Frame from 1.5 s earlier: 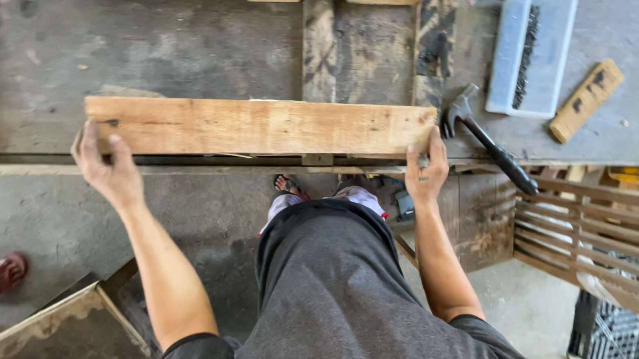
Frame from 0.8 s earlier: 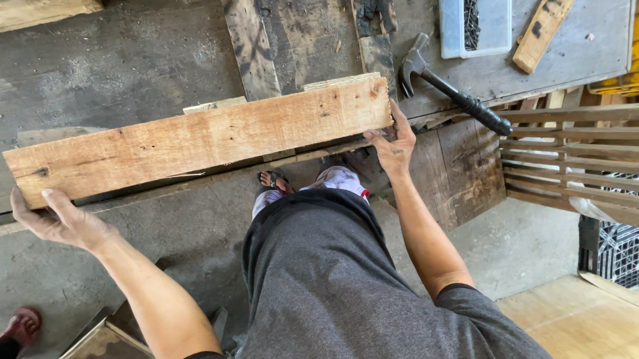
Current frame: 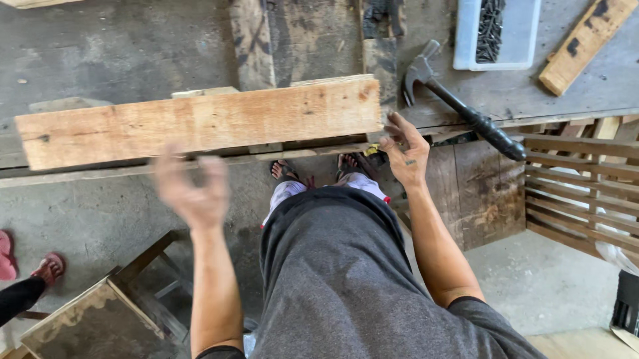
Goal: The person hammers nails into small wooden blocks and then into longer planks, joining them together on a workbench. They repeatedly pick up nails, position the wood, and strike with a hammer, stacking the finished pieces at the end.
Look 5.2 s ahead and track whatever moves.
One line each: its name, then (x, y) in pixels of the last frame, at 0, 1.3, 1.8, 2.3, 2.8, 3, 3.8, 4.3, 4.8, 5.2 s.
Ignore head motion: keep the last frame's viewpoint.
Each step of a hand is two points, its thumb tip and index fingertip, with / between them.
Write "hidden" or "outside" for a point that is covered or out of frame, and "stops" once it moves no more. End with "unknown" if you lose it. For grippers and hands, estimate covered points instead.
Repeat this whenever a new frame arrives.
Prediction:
long wooden plank: (203, 123) (201, 123) (189, 122) (193, 122) (193, 120) (191, 118) (186, 124) (188, 120) (197, 118) (199, 123)
claw hammer with black handle: (457, 106) (457, 106) (457, 106) (457, 106) (457, 106) (459, 107) (408, 175) (402, 184) (442, 197) (448, 199)
left hand: (208, 161)/(179, 146) (279, 157)/(277, 77) (275, 153)/(278, 76) (279, 150)/(286, 77) (280, 151)/(285, 76) (277, 150)/(280, 75) (274, 153)/(278, 81) (275, 149)/(282, 79) (318, 142)/(322, 73) (328, 143)/(331, 81)
right hand: (381, 137)/(394, 114) (442, 38)/(453, 21) (458, 31)/(464, 12) (478, 10)/(477, 21) (436, 94)/(433, 81) (412, 105)/(427, 86) (387, 154)/(372, 156) (385, 165)/(370, 165) (439, 176)/(425, 172) (448, 182)/(435, 179)

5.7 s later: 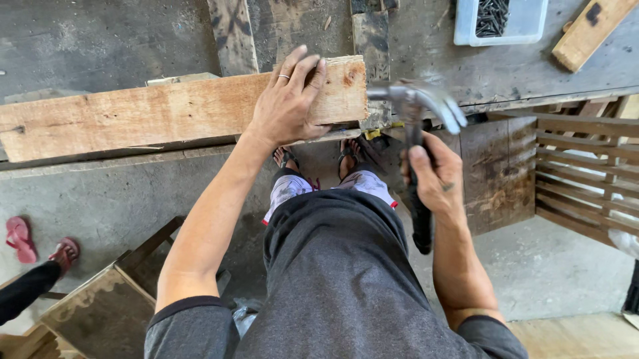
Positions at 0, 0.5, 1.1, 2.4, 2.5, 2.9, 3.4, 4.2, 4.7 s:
long wooden plank: (182, 112) (184, 107) (184, 107) (184, 107) (184, 107) (184, 107) (182, 113) (194, 106) (193, 105)
claw hammer with black handle: (417, 160) (427, 167) (451, 175) (425, 154) (415, 157) (466, 143) (445, 173) (439, 136) (475, 109)
small metal nail: hidden hidden (329, 96) (345, 109) (345, 108) (349, 99) hidden hidden hidden
left hand: (328, 132)/(322, 56) (410, 184)/(419, 140) (340, 99)/(340, 92) (346, 106)/(351, 100) (345, 106)/(348, 99) (344, 134)/(325, 62) (294, 140)/(281, 65) (318, 131)/(303, 58) (329, 123)/(314, 51)
right hand: (415, 148)/(407, 136) (453, 152)/(419, 142) (455, 156)/(445, 130) (422, 170)/(427, 130) (417, 169)/(423, 130) (457, 172)/(466, 129) (436, 185)/(442, 155) (446, 154)/(442, 115) (480, 134)/(474, 104)

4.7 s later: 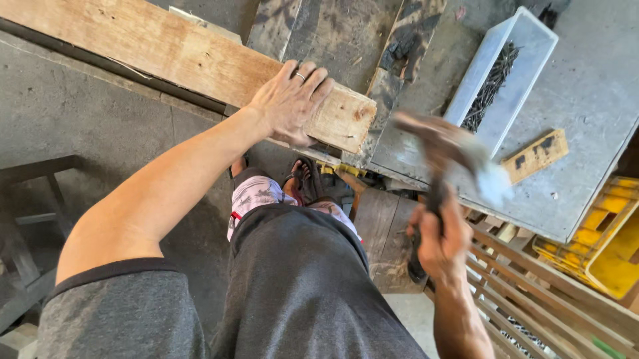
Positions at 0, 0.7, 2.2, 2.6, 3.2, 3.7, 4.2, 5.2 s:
long wooden plank: (195, 58) (194, 57) (204, 55) (198, 48) (198, 48) (198, 48) (198, 48) (183, 37)
claw hammer with black handle: (435, 191) (389, 192) (410, 146) (410, 146) (410, 146) (421, 133) (442, 165) (208, 22)
left hand: (309, 144)/(328, 78) (308, 145)/(327, 78) (306, 133)/(329, 57) (330, 169)/(326, 144) (358, 184)/(362, 178) (127, 91)/(113, 86) (125, 31)/outside (137, 37)/outside
right hand: (428, 212)/(433, 187) (391, 204)/(395, 187) (456, 118)/(457, 112) (458, 93)/(461, 91) (376, 167)/(377, 168) (408, 135)/(425, 125) (434, 145)/(447, 147) (205, 46)/(227, 17)

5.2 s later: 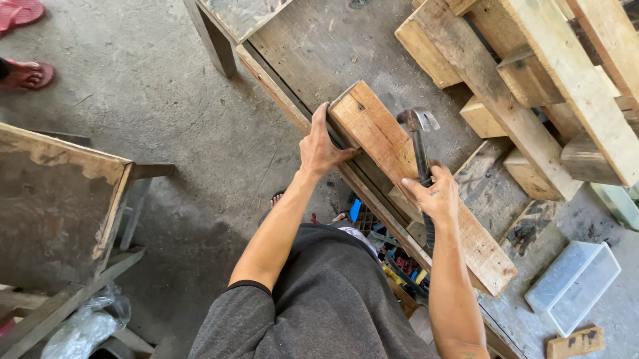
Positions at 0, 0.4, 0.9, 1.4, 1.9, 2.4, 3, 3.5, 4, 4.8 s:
long wooden plank: (419, 184) (418, 182) (410, 178) (408, 170) (391, 151) (388, 153) (414, 164) (429, 175) (425, 172) (419, 168)
claw hammer with black handle: (424, 175) (426, 179) (431, 168) (397, 132) (400, 134) (401, 135) (382, 135) (371, 126) stops
left hand: (357, 152)/(322, 101) (361, 158)/(330, 108) (352, 153)/(318, 107) (360, 131)/(344, 115) (363, 137)/(346, 121) (349, 144)/(349, 123) (336, 143)/(342, 118) (329, 140)/(334, 118) (329, 144)/(316, 114) (327, 137)/(324, 123)
right hand: (405, 181)/(425, 170) (406, 184)/(424, 172) (413, 176)/(425, 177) (376, 144)/(403, 137) (380, 148)/(401, 124) (381, 150)/(400, 135) (358, 148)/(382, 122) (348, 146)/(371, 129) (350, 144)/(371, 135) (352, 143)/(374, 122)

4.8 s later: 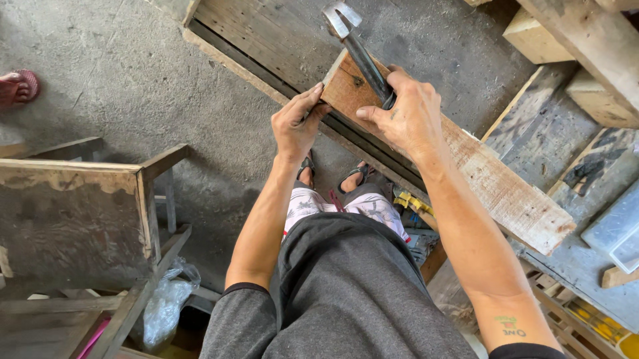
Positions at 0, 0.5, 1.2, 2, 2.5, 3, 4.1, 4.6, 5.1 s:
long wooden plank: (444, 152) (448, 150) (475, 174) (454, 186) (454, 186) (454, 186) (436, 166) (438, 161) (436, 153)
claw hammer with black handle: (379, 85) (379, 86) (374, 70) (426, 97) (432, 150) (421, 107) (441, 131) (438, 120) (420, 129)
small metal nail: hidden hidden (331, 69) (349, 68) (353, 72) hidden (353, 62) (353, 62) hidden
left hand: (327, 104)/(320, 88) (322, 107)/(315, 90) (339, 71)/(332, 61) (346, 73)/(346, 64) (352, 76)/(351, 68) (357, 68)/(358, 53) (368, 91)/(321, 59) (369, 89)/(316, 59) (370, 89)/(314, 65)
right hand: (358, 112)/(382, 76) (354, 111)/(385, 86) (351, 104)/(378, 82) (413, 113)/(418, 97) (415, 157)/(435, 113) (417, 127)/(420, 107) (433, 144)/(455, 101) (432, 140)/(454, 99) (417, 140)/(430, 95)

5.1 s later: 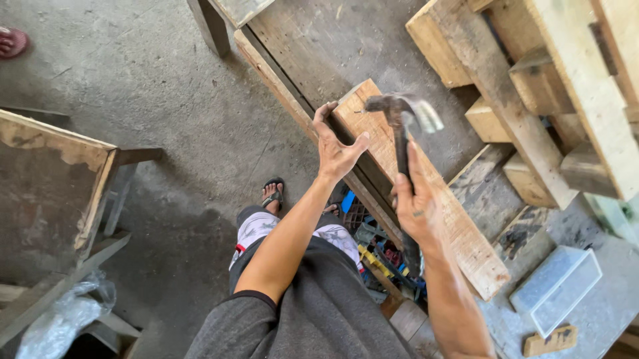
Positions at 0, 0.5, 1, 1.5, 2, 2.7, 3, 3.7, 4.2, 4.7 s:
long wooden plank: (419, 187) (420, 186) (422, 186) (425, 192) (423, 193) (429, 190) (438, 193) (470, 225) stops
claw hammer with black handle: (404, 172) (390, 173) (391, 168) (393, 169) (416, 167) (389, 160) (445, 226) (494, 283) (485, 282) (485, 282)
left hand: (367, 134)/(327, 103) (365, 137)/(335, 104) (369, 133)/(334, 99) (365, 132)/(329, 100) (369, 130)/(332, 99) (368, 126)/(330, 93) (360, 125)/(333, 90) (353, 143)/(343, 125) (369, 246)/(369, 238) (384, 262)/(386, 253)
right hand: (400, 180)/(417, 146) (397, 186)/(415, 154) (390, 170)/(412, 140) (387, 170)/(407, 141) (411, 180)/(432, 155) (399, 163)/(431, 130) (430, 223)/(460, 204) (493, 285)/(501, 282) (521, 267)/(523, 270) (532, 286)/(539, 285)

